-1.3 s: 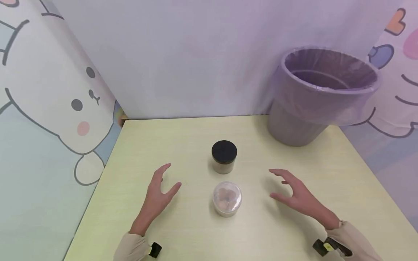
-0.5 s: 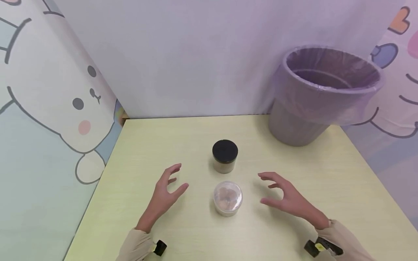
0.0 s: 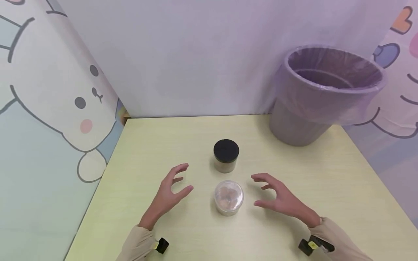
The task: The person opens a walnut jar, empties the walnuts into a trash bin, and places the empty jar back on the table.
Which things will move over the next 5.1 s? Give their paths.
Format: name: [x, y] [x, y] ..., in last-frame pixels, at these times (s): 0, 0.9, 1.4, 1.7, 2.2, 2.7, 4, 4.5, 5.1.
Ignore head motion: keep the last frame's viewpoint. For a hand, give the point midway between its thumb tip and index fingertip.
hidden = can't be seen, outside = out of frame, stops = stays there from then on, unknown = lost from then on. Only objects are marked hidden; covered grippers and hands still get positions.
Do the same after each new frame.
clear plastic jar of walnuts: [229, 202] [229, 202] [229, 202] [229, 201] [231, 197] [233, 194] [231, 191] stops
clear round jar lid: [229, 195] [229, 195] [229, 195] [229, 195] [228, 193] [228, 191] [221, 190] [220, 189] [219, 186]
left hand: [188, 177] [199, 181] [203, 182] [203, 183] [207, 184] [214, 189] [229, 193] [227, 192] [223, 189]
right hand: [255, 192] [242, 196] [235, 199] [231, 201] [230, 200] [232, 197] [228, 195] [225, 194] [226, 191]

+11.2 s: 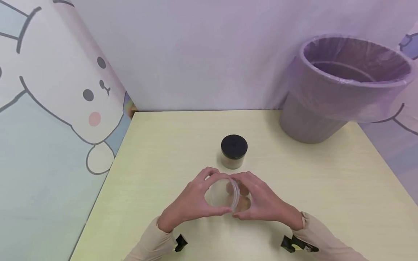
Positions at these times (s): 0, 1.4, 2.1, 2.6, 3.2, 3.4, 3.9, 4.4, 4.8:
left hand: [232, 198] [232, 202] [230, 207] [231, 201] [228, 207] [229, 205] [229, 200] [226, 196] [222, 196]
right hand: [231, 199] [232, 201] [232, 199] [232, 201] [232, 200] [232, 200] [233, 200] [236, 197] [239, 195]

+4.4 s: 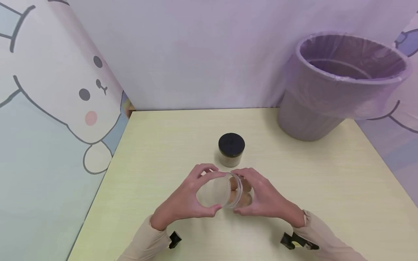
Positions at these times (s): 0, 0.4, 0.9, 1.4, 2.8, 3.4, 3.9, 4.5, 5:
clear plastic jar of walnuts: [236, 192] [237, 190] [241, 186] [246, 182] [260, 170] [267, 168] [272, 165] [280, 158] [290, 152]
clear round jar lid: [215, 191] [211, 190] [207, 191] [205, 189] [202, 186] stops
left hand: [222, 194] [219, 194] [216, 193] [214, 191] [210, 189] [209, 189] [208, 189] [208, 190] [208, 184]
right hand: [233, 195] [236, 193] [242, 189] [246, 185] [262, 174] [268, 171] [274, 168] [282, 162] [292, 156]

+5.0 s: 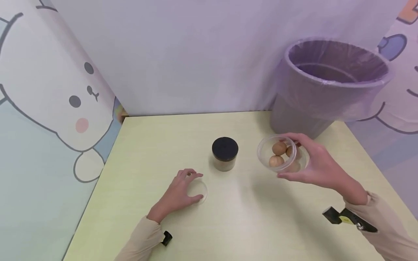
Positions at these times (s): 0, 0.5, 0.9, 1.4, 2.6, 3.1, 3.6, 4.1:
clear plastic jar of walnuts: [281, 154] [290, 150] [299, 148] [307, 142] [344, 123] [366, 114] [386, 104] hidden
left hand: [202, 188] [203, 174] [208, 160] [220, 138] [259, 99] [280, 88] [300, 81] unknown
right hand: [283, 158] [292, 155] [301, 152] [310, 146] [350, 128] [373, 119] [391, 106] unknown

